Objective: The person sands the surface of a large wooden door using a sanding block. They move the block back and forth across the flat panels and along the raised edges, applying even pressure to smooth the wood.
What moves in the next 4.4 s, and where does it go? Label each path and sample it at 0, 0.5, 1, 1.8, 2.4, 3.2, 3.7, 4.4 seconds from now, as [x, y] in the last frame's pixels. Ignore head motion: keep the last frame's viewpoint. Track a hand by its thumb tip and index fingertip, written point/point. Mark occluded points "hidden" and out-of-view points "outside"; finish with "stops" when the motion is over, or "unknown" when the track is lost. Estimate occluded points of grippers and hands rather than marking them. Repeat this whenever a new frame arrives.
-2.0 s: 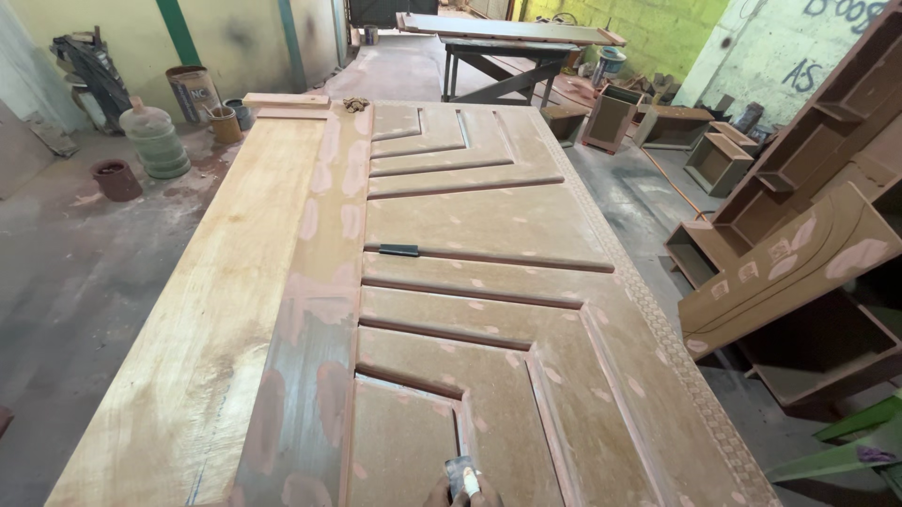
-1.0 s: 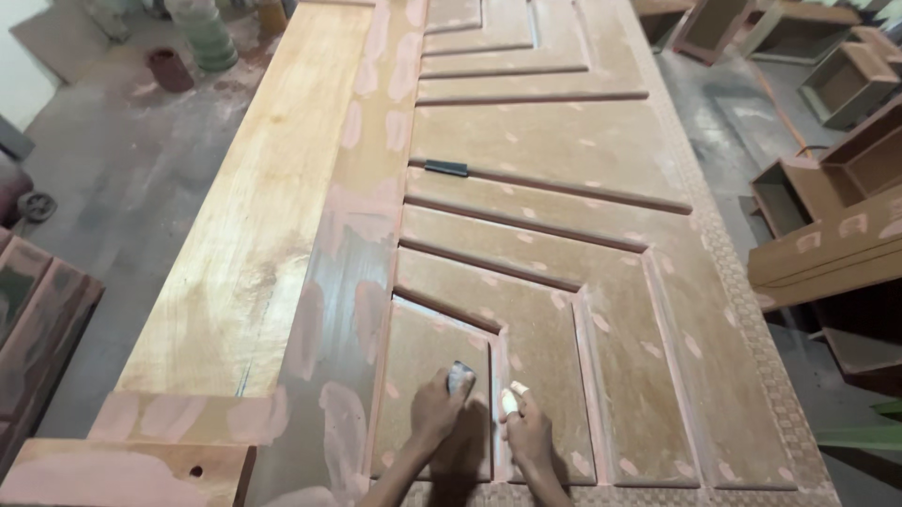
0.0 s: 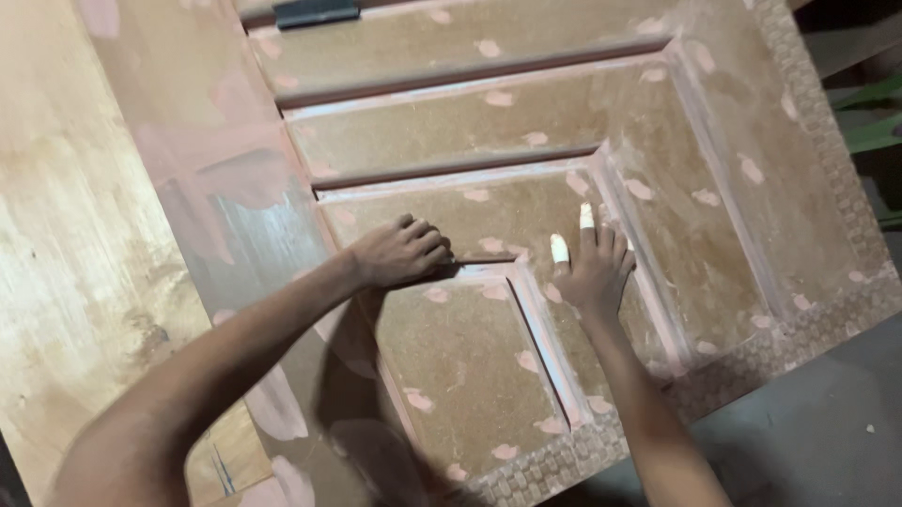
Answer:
left hand: [434, 268]/[436, 250] [477, 261]/[473, 241] [466, 251]/[475, 231] [373, 260]/[380, 225] [426, 252]/[452, 212] [490, 263]/[503, 239] [510, 270]/[521, 243] [510, 178]/[503, 175]
right hand: [558, 243]/[589, 208] [559, 235]/[590, 196] [560, 226]/[590, 189] [557, 240]/[588, 196] stops

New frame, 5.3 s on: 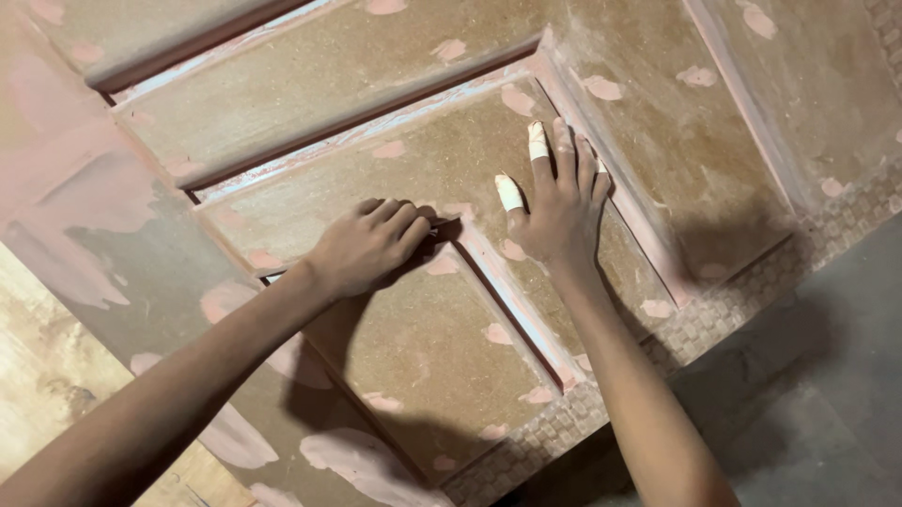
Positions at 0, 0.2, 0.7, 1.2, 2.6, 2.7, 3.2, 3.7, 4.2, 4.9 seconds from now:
folded gray sandpaper: [434, 225] hidden hidden hidden [438, 210] [445, 207] [434, 216] [347, 248] [226, 229] [320, 284]
left hand: [422, 249]/[425, 216] [443, 240]/[459, 201] [418, 157]/[402, 156] [444, 224]/[438, 203] [431, 235]/[427, 193] [433, 224]/[430, 186] [410, 233]/[418, 193] [317, 263]/[319, 223] [225, 253]/[212, 233] [306, 286]/[293, 291]
right hand: [509, 186]/[540, 130] [510, 188]/[540, 129] [510, 188]/[537, 118] [499, 182]/[527, 121] [507, 186]/[527, 119] [511, 188]/[527, 119] [513, 187]/[530, 120] [512, 177]/[544, 115] [528, 193]/[555, 122] [518, 168]/[556, 105]

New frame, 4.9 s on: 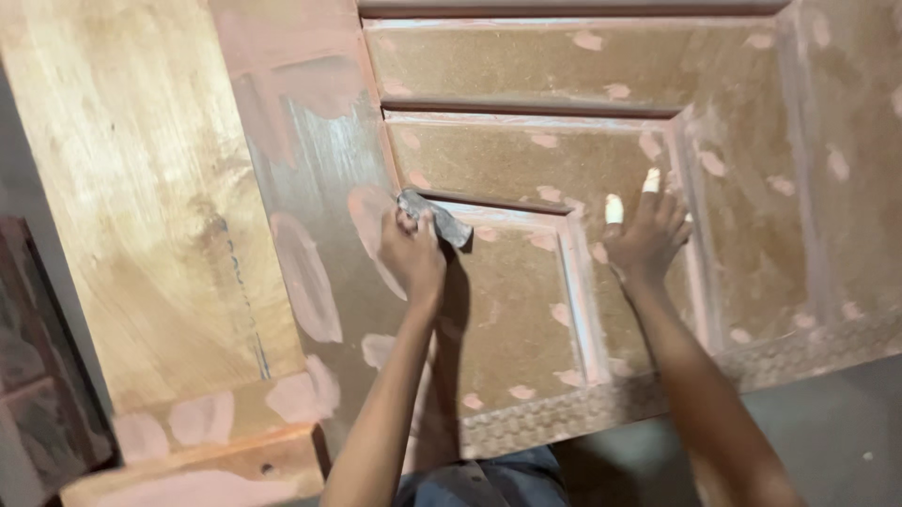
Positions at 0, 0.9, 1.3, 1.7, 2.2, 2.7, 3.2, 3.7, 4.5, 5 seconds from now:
folded gray sandpaper: [435, 218] [452, 225] [475, 226] [440, 219] [465, 218] hidden hidden hidden [429, 224] [410, 222]
left hand: [426, 215]/[413, 214] [480, 209]/[435, 219] [475, 220]/[449, 227] [448, 222]/[421, 221] [451, 224]/[430, 219] [439, 215]/[408, 218] [462, 215]/[430, 221] [435, 203]/[400, 214] [452, 211]/[411, 222] [413, 204]/[377, 204]
right hand: [610, 203]/[658, 171] [524, 144]/[525, 89] [530, 152]/[528, 99] [528, 145]/[529, 88] [526, 140]/[526, 82] [528, 140]/[527, 80] [518, 138]/[517, 80] [511, 136]/[509, 78] stops

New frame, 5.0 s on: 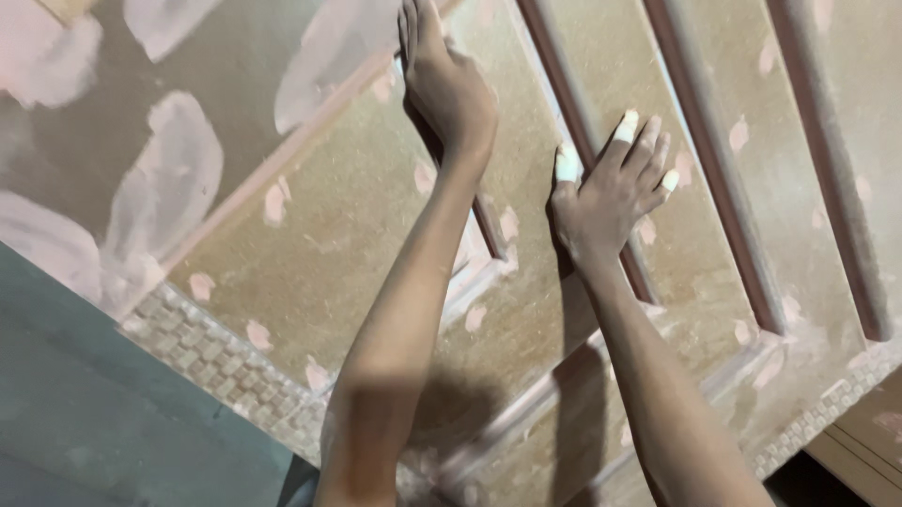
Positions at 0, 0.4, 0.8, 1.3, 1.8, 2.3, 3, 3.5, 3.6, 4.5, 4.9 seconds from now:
folded gray sandpaper: [423, 57] [414, 32] [438, 81] [464, 136] hidden hidden [525, 312] [512, 176] [513, 203] [550, 198] [548, 168]
left hand: [442, 59]/outside [490, 81]/[438, 39] [494, 64]/[435, 16] [505, 145]/[446, 112] [498, 101]/[438, 69] [464, 75]/[437, 22] [504, 293]/[505, 255] [501, 193]/[511, 156] [515, 195]/[539, 165] [542, 199]/[587, 202] [540, 177]/[589, 185]
right hand: [571, 157]/[635, 117] [568, 147]/[636, 109] [568, 148]/[633, 108] [569, 150]/[636, 115] [571, 162]/[630, 120] [561, 162]/[624, 125] [567, 151]/[627, 122] [594, 163]/[655, 135] [605, 155]/[647, 144] [464, 288]/[521, 316] [467, 289]/[527, 317]

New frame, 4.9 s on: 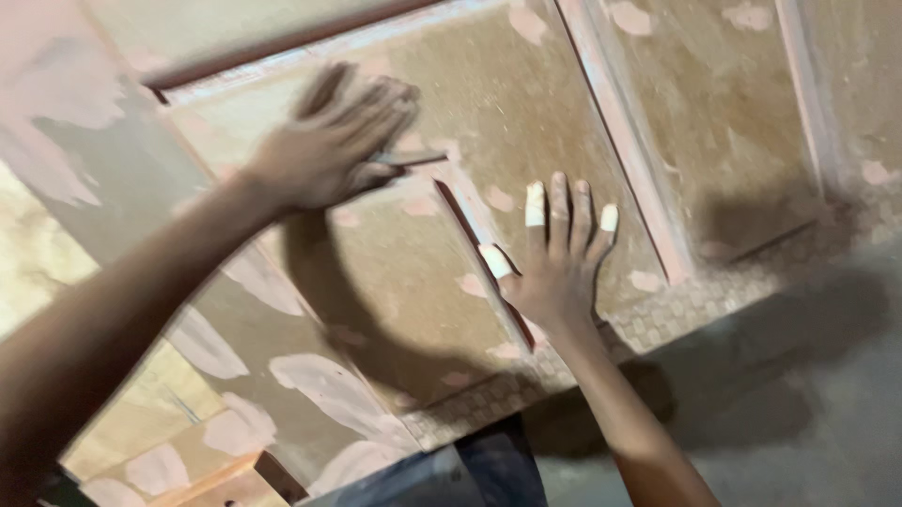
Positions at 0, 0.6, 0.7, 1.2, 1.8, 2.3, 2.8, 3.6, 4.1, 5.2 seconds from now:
folded gray sandpaper: [385, 159] hidden hidden hidden hidden hidden hidden [292, 185] [338, 181] [352, 180]
left hand: [392, 171]/[410, 102] [392, 179]/[385, 148] [381, 187]/[373, 148] [395, 168]/[419, 130] [406, 136]/[412, 102] [388, 183]/[393, 128] [434, 167]/[440, 129] [305, 193]/[304, 152] [325, 194]/[331, 168] [347, 208]/[351, 173]

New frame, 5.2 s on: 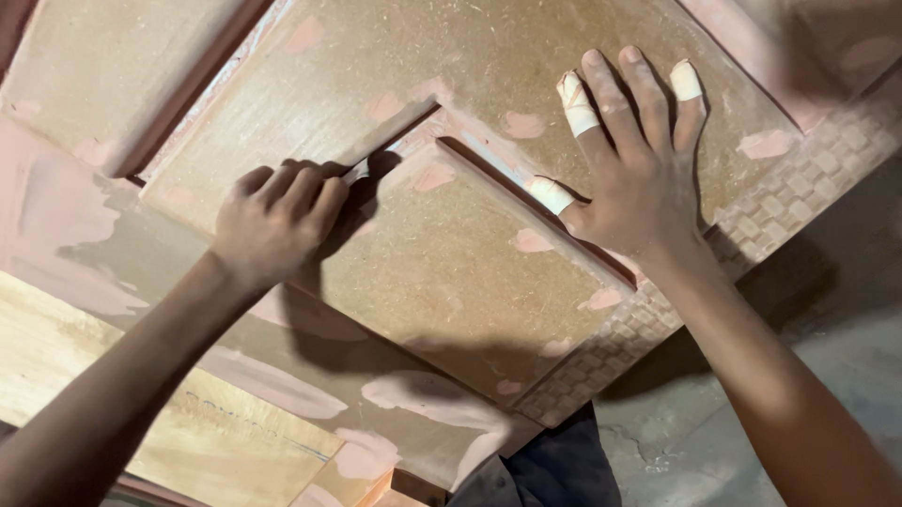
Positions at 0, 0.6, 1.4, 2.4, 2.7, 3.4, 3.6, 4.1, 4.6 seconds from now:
folded gray sandpaper: [352, 173] [312, 176] hidden [328, 157] [337, 163] [350, 173] [297, 212] [426, 118] [451, 83]
left hand: [358, 206]/[350, 166] [293, 207]/[288, 181] [369, 139]/[389, 73] [345, 138]/[323, 50] [363, 185]/[350, 98] [313, 205]/[317, 166] [278, 240]/[278, 202] [410, 156]/[391, 120] [437, 107]/[426, 62]
right hand: [531, 183]/[575, 89] [551, 168]/[597, 80] [553, 169]/[595, 76] [557, 168]/[605, 74] [564, 168]/[613, 73] [570, 163]/[619, 71] [570, 162]/[615, 70] [553, 170]/[596, 79] [560, 164]/[596, 63]

